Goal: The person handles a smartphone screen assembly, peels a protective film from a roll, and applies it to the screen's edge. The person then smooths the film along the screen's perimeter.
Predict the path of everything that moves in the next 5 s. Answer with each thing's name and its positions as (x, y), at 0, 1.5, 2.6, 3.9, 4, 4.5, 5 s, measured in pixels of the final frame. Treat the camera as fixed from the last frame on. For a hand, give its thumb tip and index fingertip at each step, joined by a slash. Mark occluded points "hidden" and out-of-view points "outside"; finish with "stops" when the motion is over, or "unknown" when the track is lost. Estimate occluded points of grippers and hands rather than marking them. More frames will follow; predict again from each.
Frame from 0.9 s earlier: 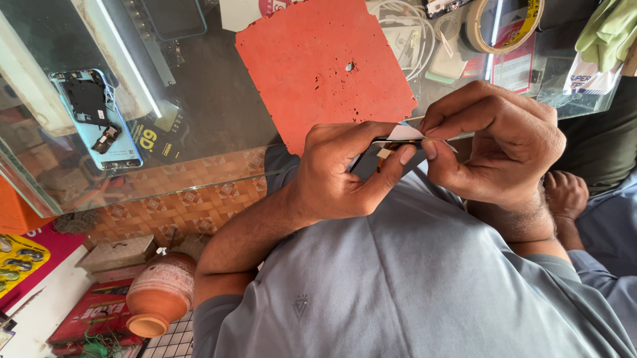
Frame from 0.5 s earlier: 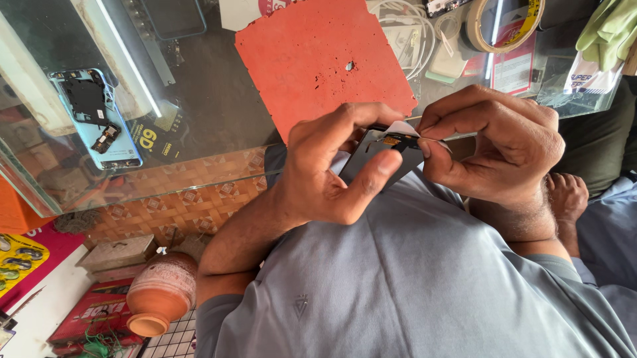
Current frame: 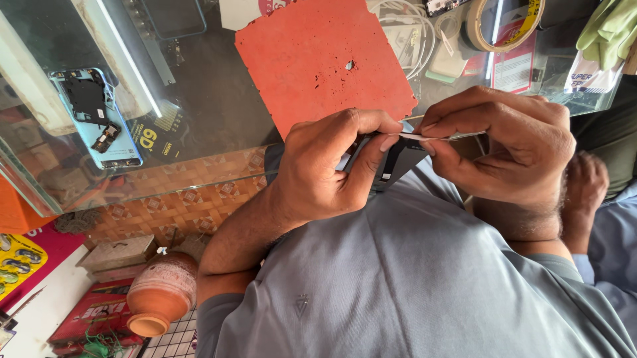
dark smartphone screen assembly: (390, 161) (385, 160) (376, 161) (384, 155) (384, 155) (393, 154) (384, 153)
small white film strip: (423, 137) (409, 131) (389, 133) (406, 135) stops
left hand: (390, 134)/(386, 128) (379, 128)/(378, 121) (367, 132)/(373, 117) (383, 145)/(381, 121) (387, 147)/(382, 125) (382, 139)/(379, 130) (381, 148)/(379, 116)
right hand: (418, 134)/(431, 128) (417, 131)/(437, 123) (399, 126)/(409, 127) (416, 125)/(428, 112) (415, 125)/(429, 112) (411, 124)/(423, 117) (417, 122)/(416, 113)

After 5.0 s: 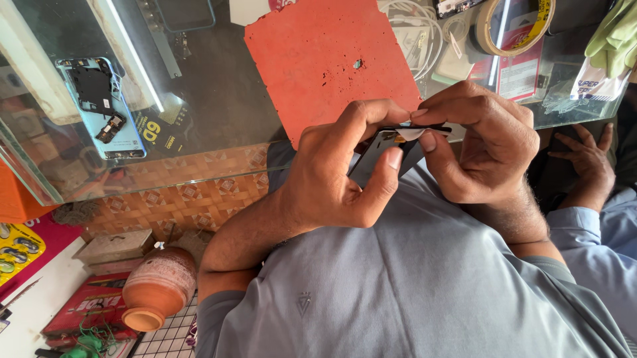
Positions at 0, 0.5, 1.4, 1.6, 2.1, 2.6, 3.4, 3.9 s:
small white film strip: (413, 133) (429, 137) (431, 123) (432, 124) (420, 126) (414, 122) (419, 128) (416, 129)
left hand: (392, 148)/(392, 116) (399, 145)/(404, 127) (401, 142)/(400, 121) (399, 145)/(400, 120) (401, 148)/(396, 124) (397, 140)/(384, 136) (395, 131)/(375, 120) (397, 140)/(397, 118)
right hand: (429, 124)/(428, 115) (434, 144)/(423, 109) (436, 125)/(443, 119) (437, 126)/(445, 120) (433, 130)/(443, 127) (429, 128)/(442, 127) (431, 139)/(447, 134) (427, 136)/(445, 133)

